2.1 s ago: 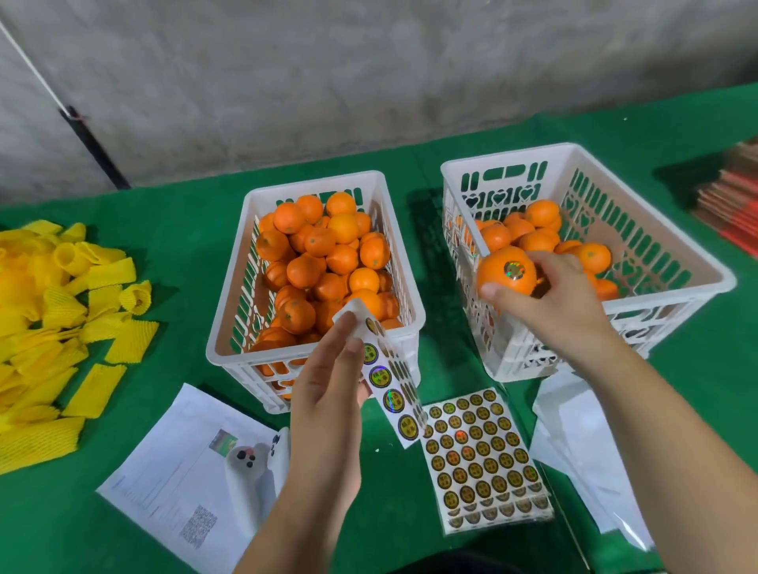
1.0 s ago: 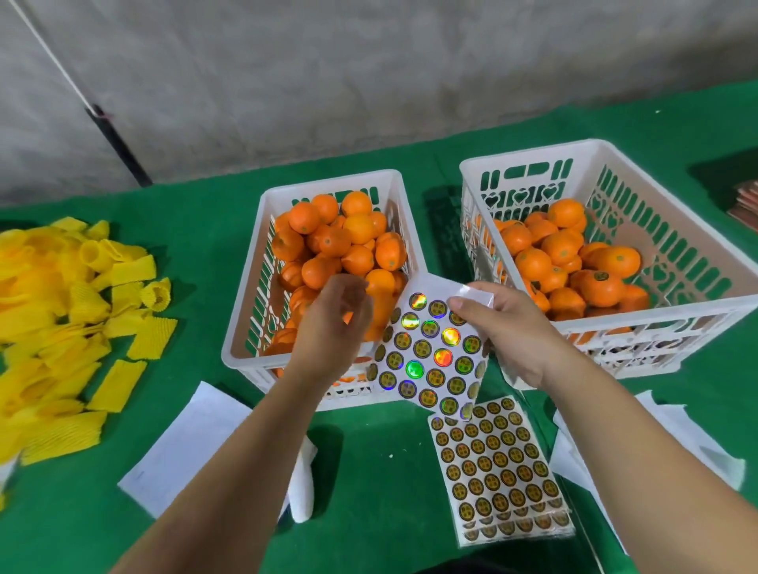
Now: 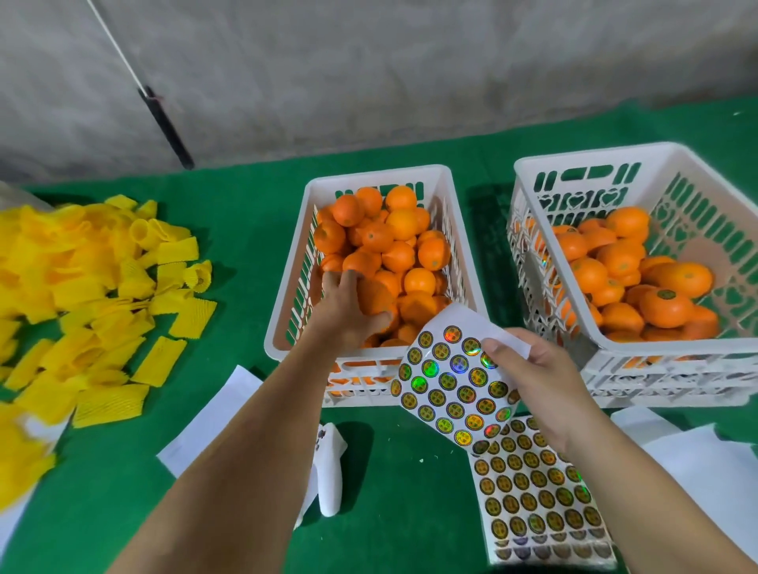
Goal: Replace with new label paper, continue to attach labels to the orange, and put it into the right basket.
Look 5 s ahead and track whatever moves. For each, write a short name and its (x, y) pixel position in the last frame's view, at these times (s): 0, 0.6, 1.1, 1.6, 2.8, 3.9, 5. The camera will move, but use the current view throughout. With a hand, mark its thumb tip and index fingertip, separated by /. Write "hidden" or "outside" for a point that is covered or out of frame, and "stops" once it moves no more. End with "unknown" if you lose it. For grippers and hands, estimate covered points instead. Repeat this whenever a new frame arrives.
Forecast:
sheet of round holographic labels: (457, 379) (484, 349) (570, 269) (572, 182) (567, 207) (534, 328) (492, 299)
orange: (371, 299) (464, 352) hidden hidden hidden (520, 337) (544, 213)
left hand: (391, 315)/(359, 275) (464, 356)/(433, 299) (503, 327)/(420, 207) (554, 409)/(471, 221) (591, 411)/(486, 217) (521, 337)/(440, 255) (440, 247)/(438, 235)
right hand: (489, 339)/(480, 340) (507, 293)/(518, 302) (604, 160)/(642, 117) (550, 168)/(529, 196) (566, 179)/(568, 214) (539, 285)/(517, 265) (456, 318)/(499, 158)

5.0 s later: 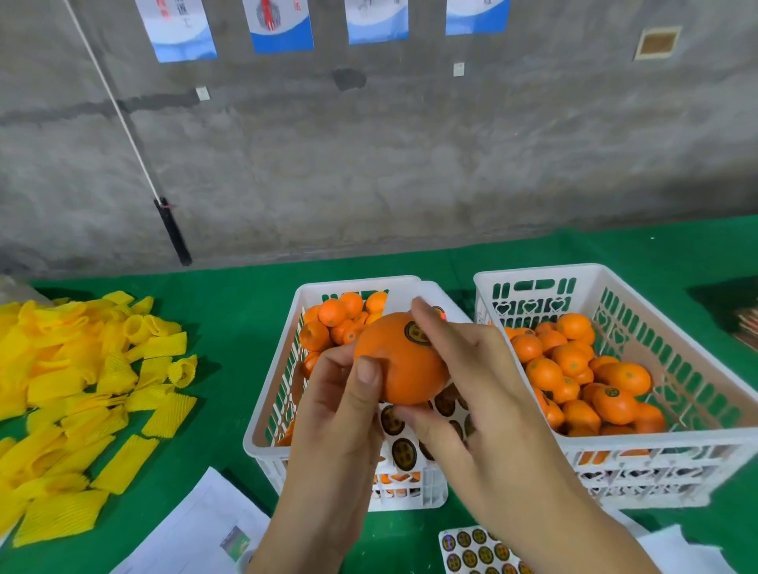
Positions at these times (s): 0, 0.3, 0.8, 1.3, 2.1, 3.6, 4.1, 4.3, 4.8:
sheet of round holographic labels: (424, 396) (422, 405) (457, 419) (500, 399) (415, 370) (386, 358) (413, 414) (416, 457) (429, 481)
orange: (403, 357) (405, 358) (455, 372) (613, 364) hidden hidden hidden hidden hidden
orange: hidden hidden (345, 364) (345, 364) (345, 364) (317, 407) (339, 433) (361, 435) (375, 465)
left hand: (381, 362)/(391, 347) (389, 368)/(395, 358) (432, 376)/(436, 355) (479, 407)/(466, 366) (341, 411)/(349, 404) (309, 384)/(340, 375) (355, 431)/(356, 396) (385, 453)/(364, 404) (412, 512)/(384, 435)
right hand: (401, 411)/(417, 306) (405, 408)/(426, 309) (453, 413)/(468, 338) (604, 392)/(618, 337) (431, 379)/(424, 371) (412, 365)/(404, 368) (448, 393)/(488, 365) (411, 436)/(413, 395) (420, 444)/(417, 423)

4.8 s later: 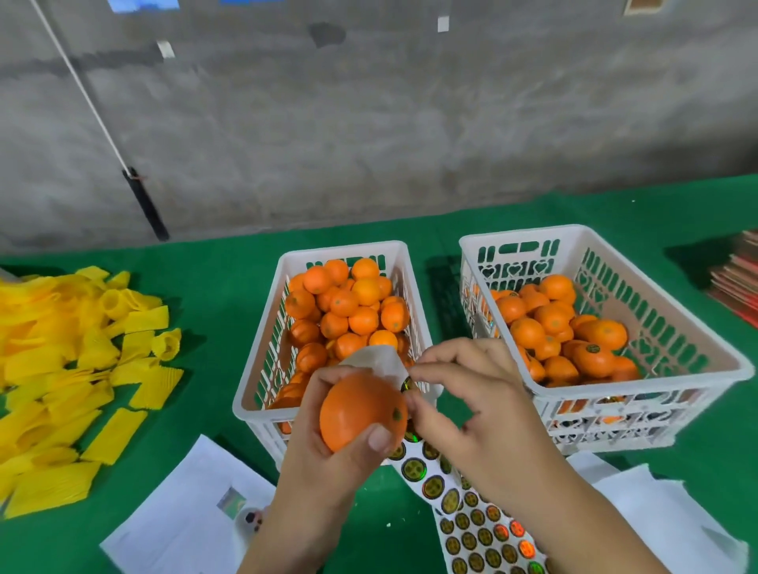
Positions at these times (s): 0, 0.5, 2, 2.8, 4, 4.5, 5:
sheet of round holographic labels: (417, 426) (424, 420) (466, 464) (397, 446) (378, 345) (405, 353) (404, 338)
orange: (364, 415) (367, 406) (410, 447) (385, 400) (384, 391) (401, 404) (416, 412)
left hand: (400, 451)/(372, 386) (404, 427)/(371, 368) (477, 482)/(416, 394) (432, 427)/(393, 374) (429, 412)/(379, 368) (445, 428)/(398, 376) (435, 447)/(426, 374)
right hand: (408, 393)/(404, 375) (419, 371)/(409, 369) (463, 409)/(454, 376) (403, 405)/(394, 394) (412, 414)/(413, 327) (405, 392)/(434, 298) (399, 422)/(409, 355)

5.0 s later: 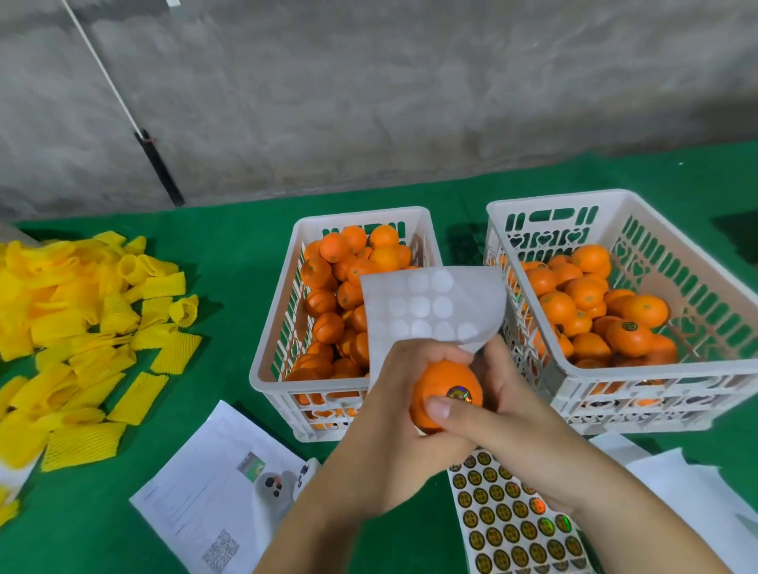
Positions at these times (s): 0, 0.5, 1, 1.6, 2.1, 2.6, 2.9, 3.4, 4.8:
sheet of round holographic labels: (434, 315) (434, 319) (412, 323) (401, 300) (432, 291) (430, 288) (455, 313) (456, 297) (492, 425)
orange: (447, 396) (564, 316) (582, 327) hidden hidden hidden hidden hidden hidden
orange: (361, 271) (361, 271) (361, 271) (361, 271) (364, 287) (367, 310) (357, 335) (365, 338) (430, 402)
left hand: (466, 433)/(459, 356) (394, 325)/(386, 323) (377, 322)/(386, 310) (352, 312)/(353, 303) (360, 297)/(370, 262) (369, 283)/(388, 283) (362, 317)/(385, 305) (405, 345)/(395, 278) (469, 445)/(413, 323)
right hand: (430, 408)/(440, 334) (540, 324)/(558, 291) (538, 320)/(549, 333) (427, 304)/(434, 317) (444, 300)/(447, 313) (458, 296)/(454, 314) (490, 317)/(464, 320) (521, 295)/(520, 298) (471, 348)/(454, 352)

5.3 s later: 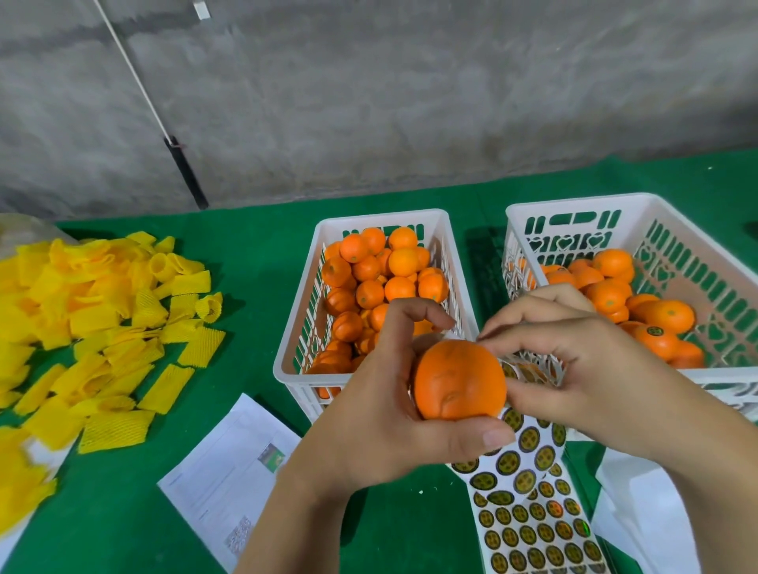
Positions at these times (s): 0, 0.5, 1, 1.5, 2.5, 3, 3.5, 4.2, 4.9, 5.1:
sheet of round holographic labels: (515, 426) (445, 435) (403, 440) (483, 536) (521, 438) (517, 331) (481, 338) (491, 325) (496, 331) (496, 332)
orange: (459, 382) (394, 393) (333, 414) (485, 439) (511, 361) (594, 308) (612, 325) hidden hidden hidden
yellowish orange: (403, 262) (403, 262) (403, 262) (403, 262) (403, 262) (403, 262) (403, 262) (403, 262) (403, 262) (416, 253)
left hand: (503, 423)/(445, 317) (428, 433)/(398, 351) (361, 470)/(351, 368) (562, 494)/(495, 395) (565, 364)/(518, 338) (484, 322)/(473, 298) (459, 319)/(461, 306) (457, 323)/(458, 318) (399, 282)/(413, 239) (414, 277)/(423, 249)
right hand: (489, 388)/(470, 360) (426, 406)/(408, 377) (399, 365)/(383, 389) (510, 435)/(492, 414) (511, 414)/(508, 326) (583, 335)/(589, 287) (632, 316)/(618, 316) (527, 301)/(525, 325) (526, 310)/(536, 323) (526, 312)/(536, 323)

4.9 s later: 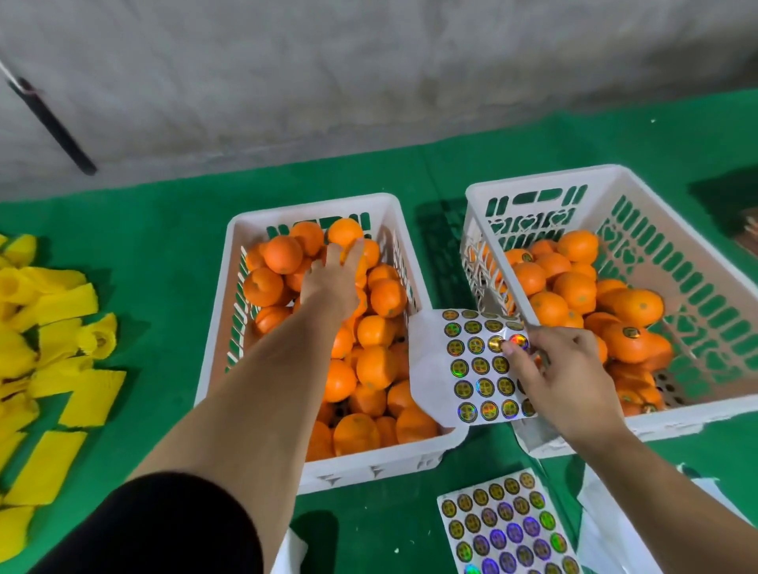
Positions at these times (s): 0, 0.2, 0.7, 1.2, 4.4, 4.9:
yellowish orange: (364, 253) (364, 253) (373, 325) (369, 400) hidden hidden
left hand: (347, 293)/(358, 238) (364, 286)/(372, 249) (404, 332)/(361, 290) (381, 387)/(373, 355) unknown
right hand: (510, 344)/(519, 351) (510, 345)/(519, 351) (510, 345)/(523, 357) (506, 354)/(520, 379) unknown

